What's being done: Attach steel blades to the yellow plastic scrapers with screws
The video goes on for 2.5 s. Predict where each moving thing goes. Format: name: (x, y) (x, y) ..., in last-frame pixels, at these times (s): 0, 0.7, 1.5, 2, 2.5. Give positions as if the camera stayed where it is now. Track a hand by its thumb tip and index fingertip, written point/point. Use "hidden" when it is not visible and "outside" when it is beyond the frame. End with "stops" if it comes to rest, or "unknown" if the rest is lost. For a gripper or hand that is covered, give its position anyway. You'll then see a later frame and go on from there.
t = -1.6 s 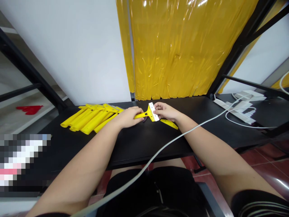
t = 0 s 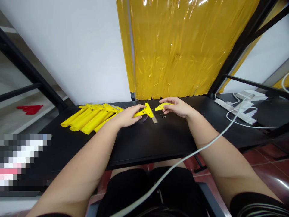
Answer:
yellow plastic cover plate: (163, 107) (152, 111) (164, 110) (162, 110) (162, 109)
left hand: (141, 117)/(146, 108) (138, 114)/(140, 107) (143, 118)/(147, 111) (142, 118)/(151, 111) (142, 118)/(151, 111)
right hand: (161, 108)/(161, 103) (149, 118)/(152, 113) (153, 111)/(155, 108) (153, 112)/(155, 109) (156, 110)/(155, 105)

